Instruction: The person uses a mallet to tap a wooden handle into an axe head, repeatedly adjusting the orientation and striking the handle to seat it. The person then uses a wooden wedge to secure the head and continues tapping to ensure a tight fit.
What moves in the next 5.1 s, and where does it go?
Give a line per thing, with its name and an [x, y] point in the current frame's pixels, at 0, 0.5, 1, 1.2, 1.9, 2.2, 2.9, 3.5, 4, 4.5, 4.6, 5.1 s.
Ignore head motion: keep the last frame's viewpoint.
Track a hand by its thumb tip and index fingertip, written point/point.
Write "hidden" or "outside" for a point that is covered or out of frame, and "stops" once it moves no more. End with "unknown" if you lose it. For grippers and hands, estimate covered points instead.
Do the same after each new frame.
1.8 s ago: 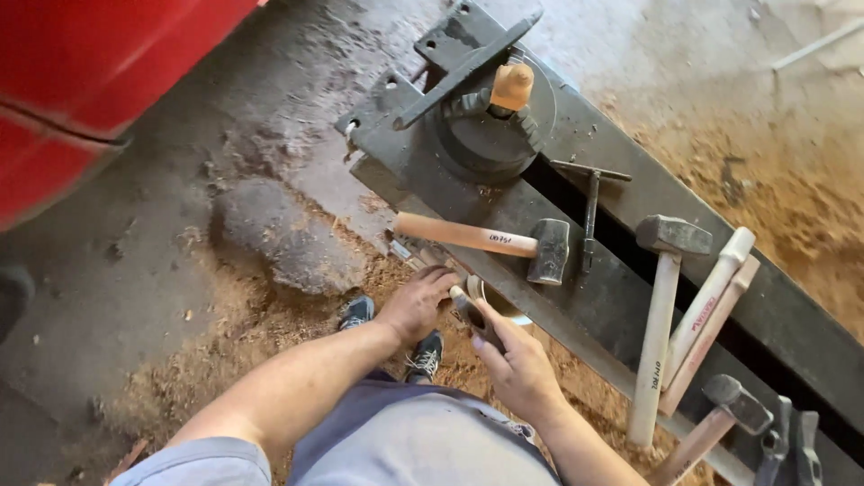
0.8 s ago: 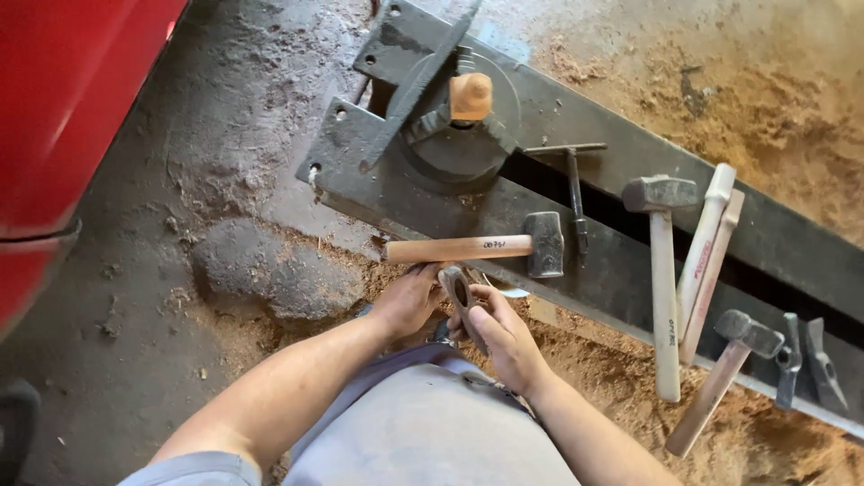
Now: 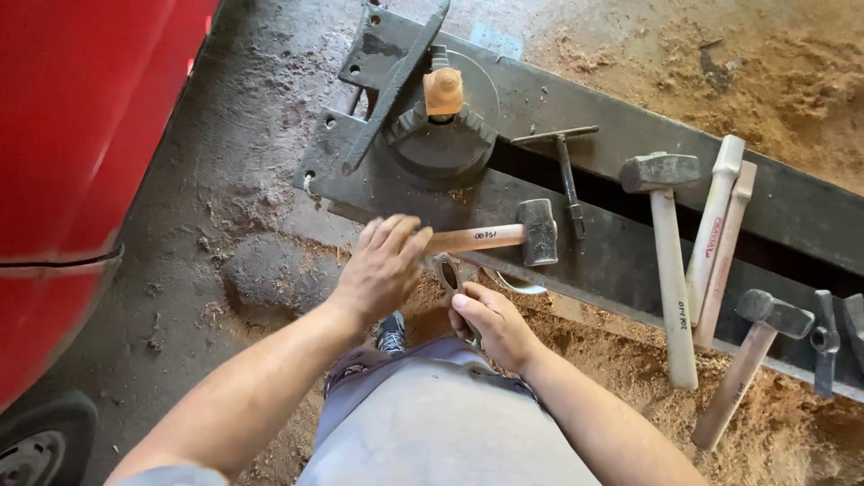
small sledge mallet with wooden handle: [486, 238] [486, 236] [400, 238] [384, 279] [400, 288] [400, 296] [415, 308] [367, 314] [342, 336] [345, 347] [344, 352] [367, 338]
axe with wooden handle: [452, 281] [451, 286] [453, 279] [449, 281] [447, 290] [449, 295] [455, 313] [442, 287] [431, 270] [426, 261] [422, 257] [435, 259]
left hand: [415, 263]/[429, 232] [409, 259]/[415, 249] [359, 348]/[347, 343] [337, 376]/[332, 365] [330, 381]/[335, 361] [332, 385]/[335, 369] [344, 401]/[345, 378] [336, 417]/[335, 387] [318, 438]/[314, 395] [314, 449]/[314, 403] [314, 451]/[315, 409] [336, 450]/[334, 401]
right hand: [454, 300]/[453, 321] [453, 305]/[454, 326] [453, 303]/[460, 327] [448, 305]/[454, 327] [444, 300]/[441, 315] [443, 304]/[448, 321] [424, 294]/[422, 271] [436, 291]/[420, 265] [416, 284]/[415, 271] [406, 270]/[411, 274] [400, 267]/[412, 273] [409, 271]/[399, 254]

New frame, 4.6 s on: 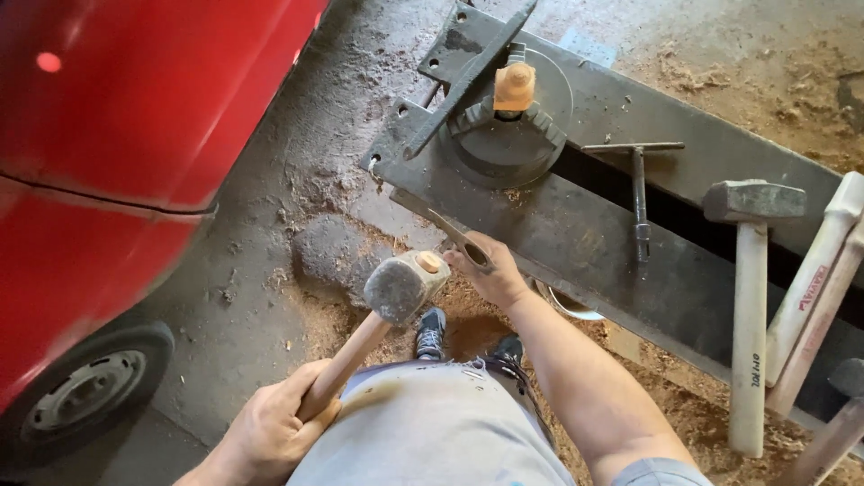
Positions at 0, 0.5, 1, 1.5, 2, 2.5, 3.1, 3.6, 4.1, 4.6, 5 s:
small sledge mallet with wooden handle: [377, 324] [399, 314] [447, 290] [442, 289] [448, 292] [434, 291] [438, 331] [442, 321] [452, 321] [397, 365] [374, 362]
axe with wooden handle: [468, 248] [482, 253] [438, 220] hidden hidden hidden [469, 235] [461, 239] [458, 239] [470, 240] [504, 270]
left hand: [333, 409]/[341, 370] [350, 410]/[358, 365] [395, 385]/[389, 367] [388, 382]/[383, 368] [396, 372]/[382, 368] [387, 369]/[379, 369] [380, 407]/[368, 400] [387, 400]/[377, 392] [400, 396]/[387, 388] [380, 414]/[376, 394] [354, 423]/[351, 409]
right hand: [445, 254]/[456, 263] [454, 261]/[446, 243] [463, 262]/[459, 245] [465, 273]/[469, 259] [459, 258]/[461, 247] [456, 270]/[458, 255] [469, 265]/[470, 263] [471, 262]/[476, 269] [463, 288]/[461, 273] [473, 264]/[477, 264] [477, 289]/[480, 279]

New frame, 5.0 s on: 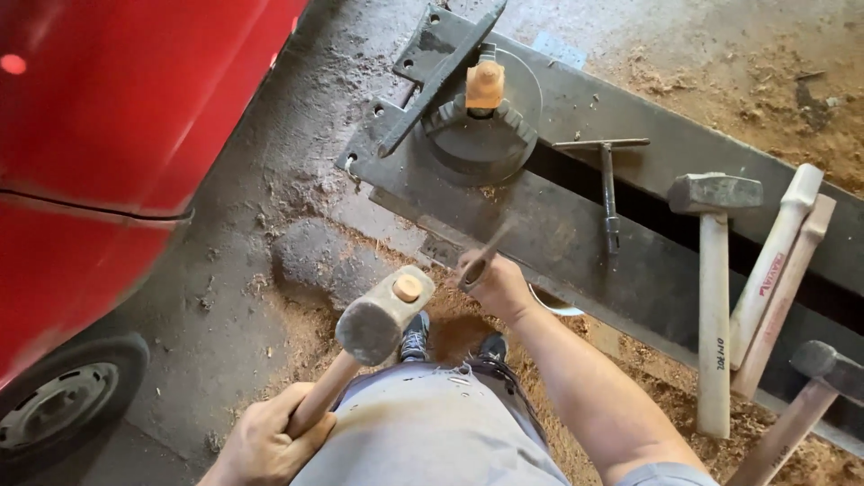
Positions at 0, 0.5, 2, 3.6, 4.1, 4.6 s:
small sledge mallet with wooden handle: [350, 359] [377, 347] [399, 330] [401, 363] [393, 363] [412, 335]
axe with wooden handle: [479, 265] [482, 265] [517, 261] [485, 272] [490, 249] [490, 250]
left hand: [329, 420]/[326, 407] [340, 411]/[342, 392] [367, 386]/[368, 376] [391, 438]/[381, 428] [369, 439]/[354, 443] [386, 425]/[371, 429]
right hand: [453, 285]/[456, 274] [449, 273]/[448, 272] [467, 253]/[471, 255] [450, 272]/[449, 265] [473, 266]/[454, 251] [464, 242]/[444, 253]

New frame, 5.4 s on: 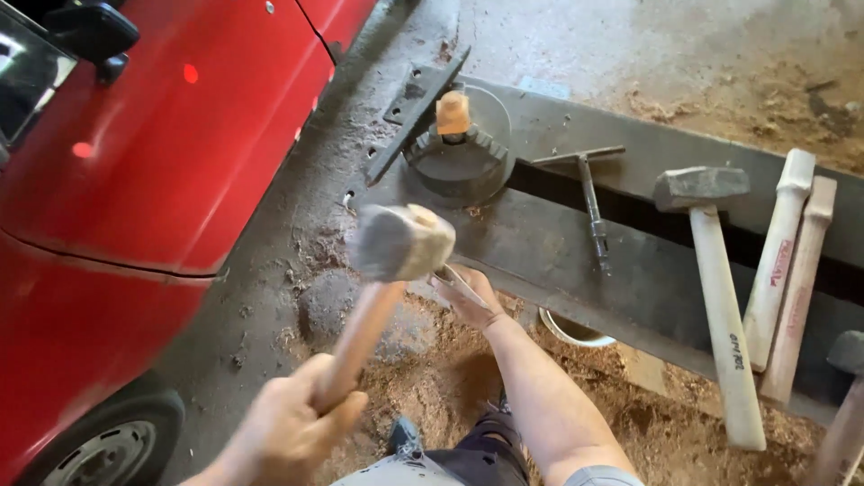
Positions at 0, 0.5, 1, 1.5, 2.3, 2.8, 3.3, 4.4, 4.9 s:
small sledge mallet with wooden handle: [382, 294] [347, 304] [384, 321] [380, 322] [134, 337] [337, 319] [344, 362] [147, 318] [333, 357]
axe with wooden handle: [459, 283] [467, 287] [462, 300] [456, 290] [459, 292] [458, 290] [471, 287] [460, 291] [464, 326]
left hand: [363, 400]/[354, 397] [341, 423]/[332, 420] [368, 418]/[348, 428] [368, 410]/[351, 421] [316, 391]/[307, 412] [337, 430]/[309, 439] [338, 447]/[315, 461] [321, 372]/[305, 425] [310, 442]/[306, 438]
right hand: [433, 283]/[432, 282] [443, 278]/[438, 289] [435, 297]/[438, 292] [440, 297]/[437, 296] [438, 296]/[434, 285] [446, 306]/[450, 297] [431, 286]/[443, 290] [432, 292]/[427, 276] [464, 337]/[447, 318]

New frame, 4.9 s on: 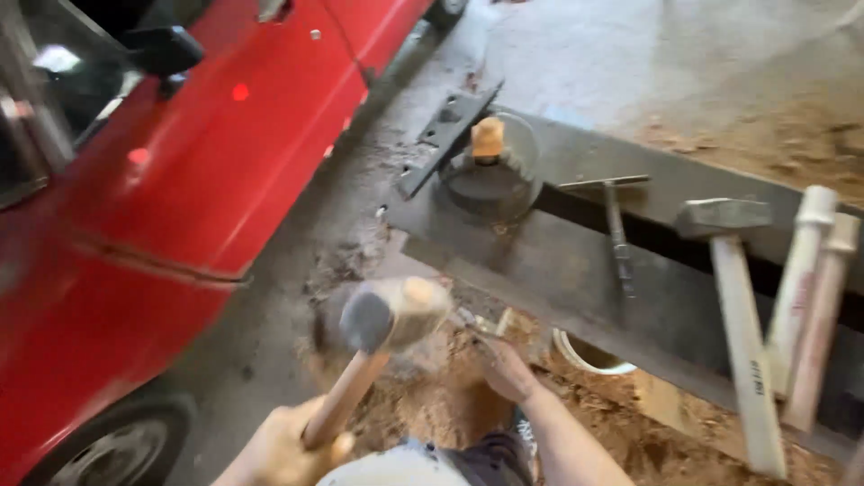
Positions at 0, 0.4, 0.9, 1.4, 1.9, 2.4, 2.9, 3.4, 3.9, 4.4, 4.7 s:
small sledge mallet with wooden handle: [366, 362] [322, 415] [275, 473] [285, 472] [314, 433] [405, 351] [432, 332] [406, 334] [332, 393] [305, 445] [294, 455]
axe with wooden handle: [486, 344] [518, 350] [506, 319] [497, 313] [480, 317] [489, 321] [490, 322] [480, 318] [477, 324] [452, 340] [439, 349]
right hand: [486, 355]/[469, 337] [449, 335]/[481, 366] [457, 311]/[461, 312] [448, 315]/[449, 314] [443, 314]/[443, 316] [452, 314]/[446, 313] [455, 317]/[456, 320] [462, 311]/[447, 299] [452, 328]/[446, 331] [420, 368]/[412, 364] [406, 383]/[396, 371]

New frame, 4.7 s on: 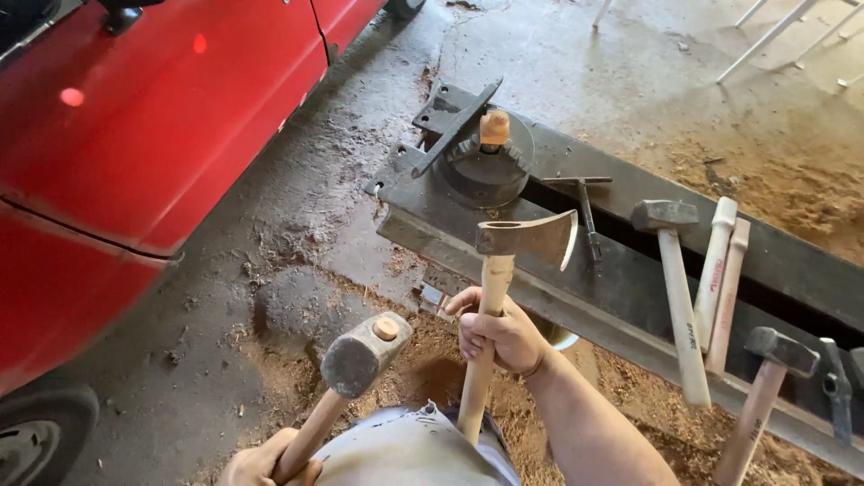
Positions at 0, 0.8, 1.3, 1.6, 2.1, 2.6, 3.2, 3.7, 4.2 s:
small sledge mallet with wooden handle: [332, 402] [326, 413] [344, 410] [397, 384] [491, 328] [518, 261] [512, 244] [549, 233] [549, 233]
axe with wooden handle: [493, 297] [479, 336] [503, 355] [564, 345] [655, 320] [683, 326] [674, 327] [624, 333] [614, 336]
left hand: [315, 462]/[313, 456] [305, 478]/[304, 467] [315, 475]/[317, 459] [363, 436]/[362, 423] [465, 382]/[452, 375] [483, 290]/[472, 287] [478, 268]/[467, 246] [583, 287]/[589, 298] [579, 306]/[568, 297]
right hand: [463, 326]/[450, 317] [448, 346]/[439, 335] [485, 365]/[474, 341] [548, 359]/[534, 337] [652, 337]/[624, 318] [683, 352]/[654, 322] [675, 359]/[649, 338] [638, 370]/[600, 341] [635, 370]/[593, 336]

